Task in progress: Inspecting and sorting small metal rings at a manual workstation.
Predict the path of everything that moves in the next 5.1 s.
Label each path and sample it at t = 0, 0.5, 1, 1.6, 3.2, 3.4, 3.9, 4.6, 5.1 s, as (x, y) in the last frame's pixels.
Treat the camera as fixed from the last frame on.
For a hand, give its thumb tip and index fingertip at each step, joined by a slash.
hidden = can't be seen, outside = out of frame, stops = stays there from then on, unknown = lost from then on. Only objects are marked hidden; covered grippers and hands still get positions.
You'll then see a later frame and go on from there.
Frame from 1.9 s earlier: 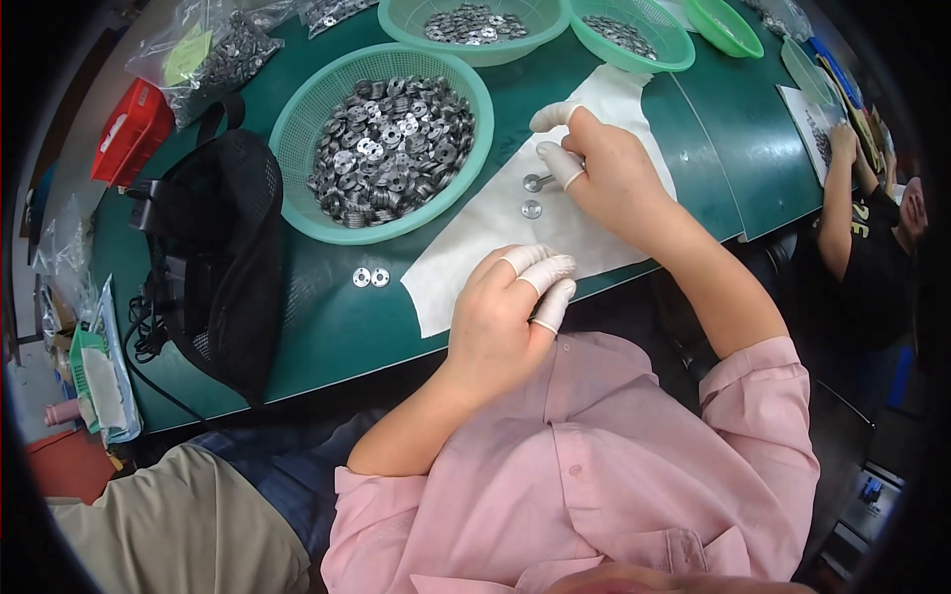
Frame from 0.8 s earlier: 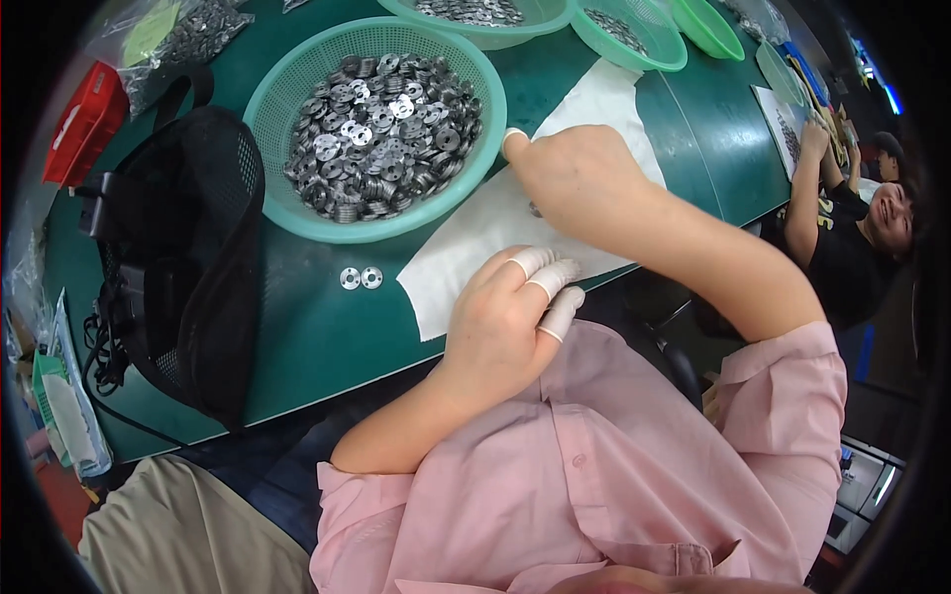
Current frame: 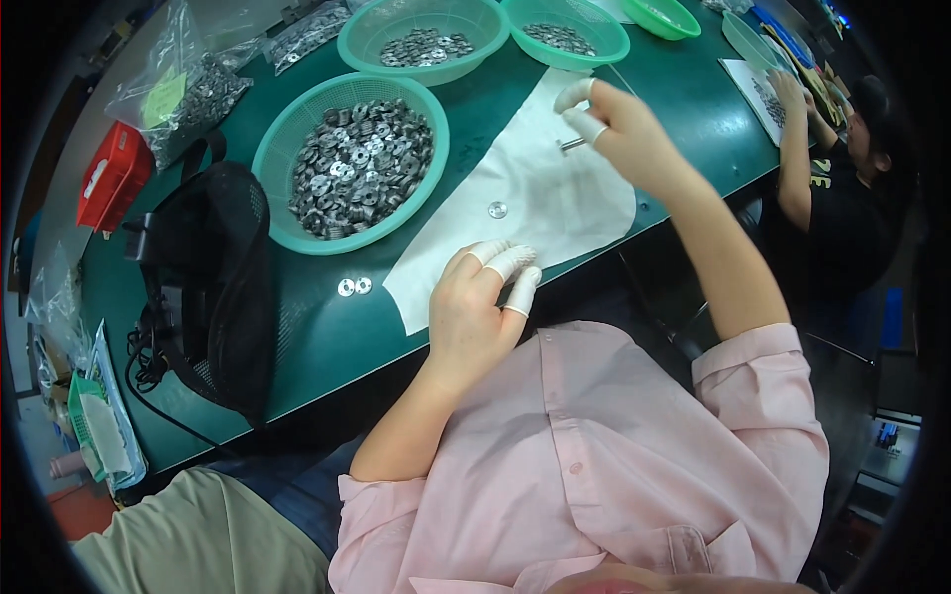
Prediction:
thin metal gauge pin: (572, 143) hidden hidden hidden (672, 229) (609, 216) hidden hidden (580, 220)
small metal ring: (496, 209) (496, 209) (496, 209) (496, 209) (496, 209) (496, 209) (496, 209) (528, 219) (555, 229)
left hand: (532, 276)/(529, 259) (518, 260)/(519, 242) (507, 262)/(501, 242) (574, 266)/(564, 220) (552, 156)/(552, 120) (519, 242)/(516, 215) (483, 254)/(476, 234) (473, 261)/(464, 231) (516, 259)/(507, 229)
right hand: (569, 119)/(566, 115) (592, 151)/(568, 136) (569, 147)/(560, 139) (617, 184)/(602, 181) (679, 203)/(671, 193) (613, 177)/(606, 162) (485, 180)/(474, 161) (476, 195)/(473, 183) (570, 182)/(556, 176)

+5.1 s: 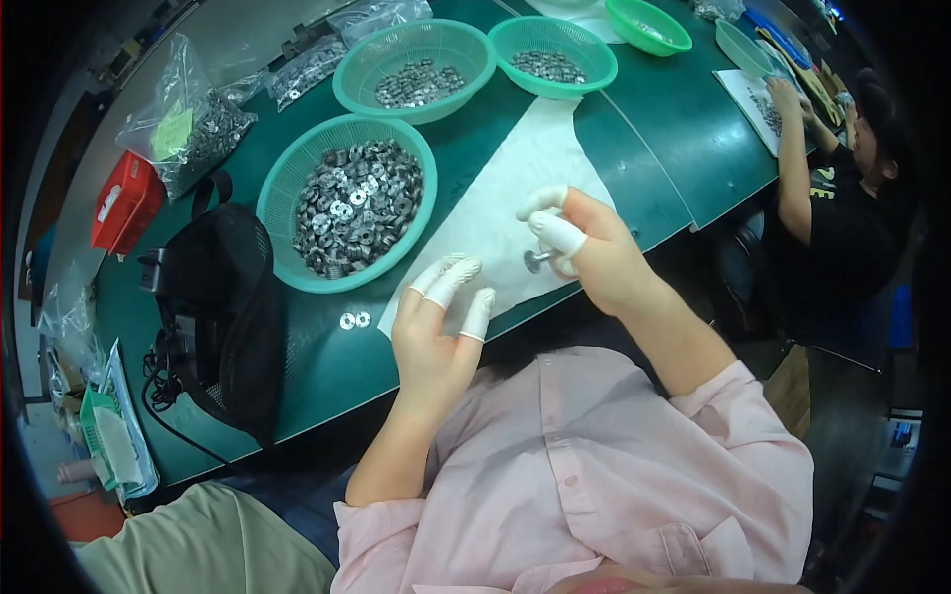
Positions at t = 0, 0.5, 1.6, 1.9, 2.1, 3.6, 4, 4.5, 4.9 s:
thin metal gauge pin: (544, 257) hidden (608, 300) (598, 283) (585, 267) (609, 222) (643, 215) (635, 215) (629, 215)
small metal ring: (530, 261) (587, 299) hidden hidden (558, 274) hidden hidden hidden hidden
left hand: (484, 297)/(474, 270) (599, 310)/(595, 275) (586, 311)/(588, 277) (569, 296)/(580, 258) (578, 296)/(574, 249) (533, 272)/(509, 229) (536, 272)/(517, 229) stops
right hand: (533, 220)/(520, 214) (600, 252)/(587, 251) (637, 293)/(569, 263) (614, 263)/(554, 274) (610, 263)/(555, 265) (596, 236)/(586, 201) (631, 233)/(611, 188) (648, 193)/(627, 201) (645, 192)/(631, 205)

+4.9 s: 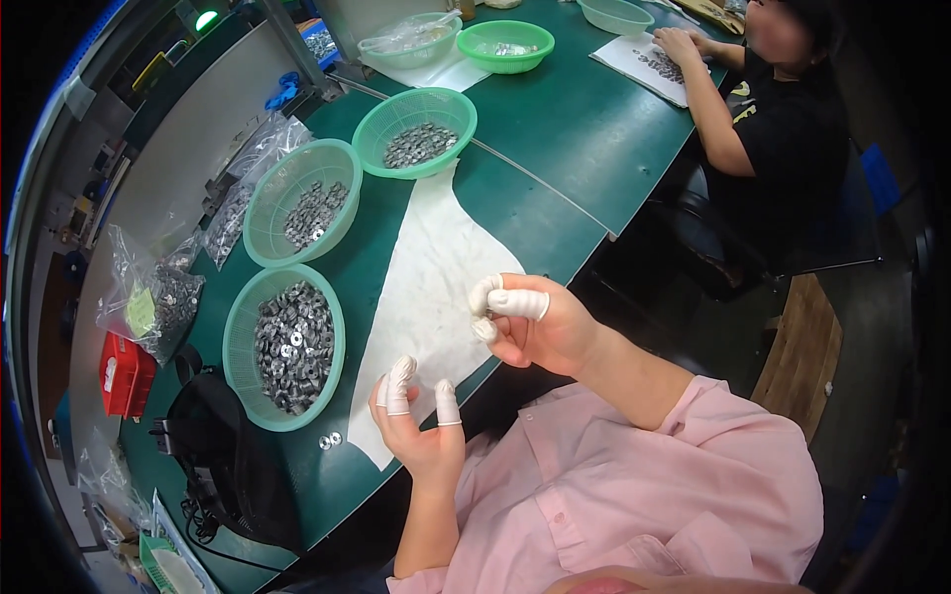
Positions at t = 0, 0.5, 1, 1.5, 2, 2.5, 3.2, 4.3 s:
left hand: (443, 387)/(406, 362) (440, 386)/(404, 363) (436, 390)/(402, 367) (451, 374)/(419, 346) (455, 378)/(422, 352) (447, 379)/(413, 357) (443, 404)/(407, 380) (454, 437)/(415, 416)
right hand: (495, 293)/(484, 313) (468, 336)/(461, 339) (481, 334)/(480, 351) (521, 297)/(508, 308) (533, 294)/(520, 304) (532, 291)/(524, 311) (525, 335)/(517, 343) (560, 355)/(538, 355)

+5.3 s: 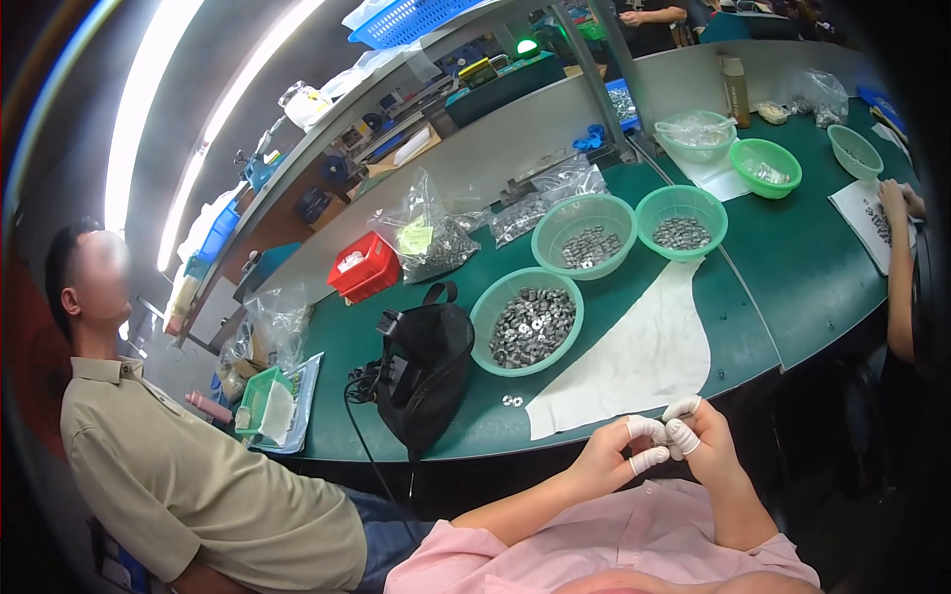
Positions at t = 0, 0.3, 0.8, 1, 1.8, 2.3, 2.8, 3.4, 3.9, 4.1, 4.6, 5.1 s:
thin metal gauge pin: hidden hidden hidden hidden hidden hidden hidden hidden (614, 492) (610, 503) (600, 528) (616, 487)
left hand: (658, 452)/(660, 437) (645, 466)/(654, 458) (622, 500)/(632, 499) (637, 500)/(639, 503) (631, 520)/(627, 521) (644, 463)/(645, 486) (636, 477)/(640, 484) (617, 500)/(607, 512) (601, 495)/(590, 511) (591, 495)/(583, 515) (585, 533)/(584, 542) (598, 464)/(592, 499)
right hand: (674, 423)/(669, 422) (655, 426)/(650, 427) (636, 471)/(628, 469) (644, 468)/(636, 466) (647, 497)/(639, 490) (659, 475)/(658, 464) (649, 465)/(641, 460) (631, 476)/(627, 480) (627, 489)/(631, 509) (612, 482)/(621, 505) (611, 523)/(614, 542) (611, 510)/(629, 504)

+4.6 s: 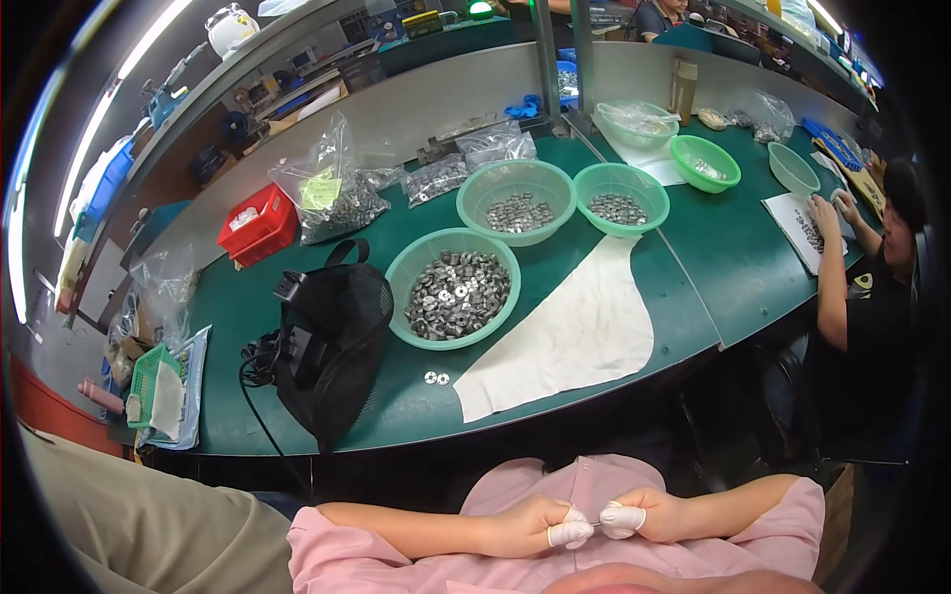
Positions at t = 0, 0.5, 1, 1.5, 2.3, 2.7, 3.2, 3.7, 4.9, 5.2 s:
thin metal gauge pin: (594, 524) (613, 478) (629, 472) (624, 480) (655, 405) (625, 407) (599, 417) (601, 433) (631, 421) (628, 421)
handful of small metal rings: hidden hidden hidden hidden hidden hidden hidden (456, 303) (570, 313) (577, 309)
left hand: (583, 534)/(576, 542) (590, 454)/(584, 495) (616, 495)/(610, 491) (612, 496)/(600, 498) (618, 348)/(626, 344) (615, 192)/(601, 165) (470, 316)/(476, 262) (470, 312)/(487, 286) (592, 309)/(601, 291) (610, 316)/(611, 279)
right hand: (605, 517)/(610, 536) (613, 504)/(628, 495) (644, 469)/(647, 490) (635, 472)/(646, 497) (666, 418)/(666, 432) (633, 422)/(634, 432) (609, 425)/(610, 439) (610, 441)/(610, 455) (638, 429)/(639, 443) (634, 431)/(634, 445)

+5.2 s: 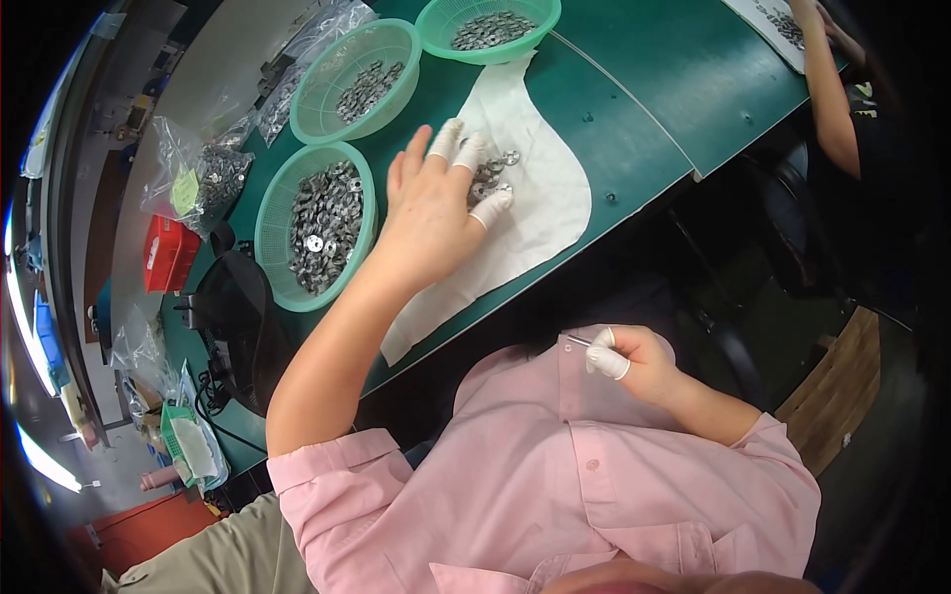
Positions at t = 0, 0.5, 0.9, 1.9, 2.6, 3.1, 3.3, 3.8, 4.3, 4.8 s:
thin metal gauge pin: (578, 340) (591, 316) (510, 150) hidden hidden hidden (477, 188) (561, 196) (643, 210) (712, 228)
handful of small metal rings: (489, 178) (492, 179) (494, 186) (510, 192) (507, 190) (500, 180) (469, 184) stops
small metal ring: hidden hidden hidden hidden hidden (491, 156) (464, 193) (485, 230) hidden hidden
left hand: (502, 205)/(487, 148) (488, 206)/(464, 156) (464, 218)/(439, 184) (450, 221)/(421, 179) (441, 220)/(413, 179) (439, 218)/(413, 174) (453, 236)/(433, 184) (480, 244)/(482, 213) (550, 283)/(573, 281) (527, 256)/(550, 244)
right hand: (587, 356)/(593, 371) (611, 320)/(602, 301) (522, 127)/(517, 122) (487, 153)/(479, 146) (486, 152)/(480, 146) (493, 142)/(486, 135) (470, 165)/(460, 168) (490, 196)/(471, 203) (565, 225)/(540, 229) (726, 199)/(715, 193)

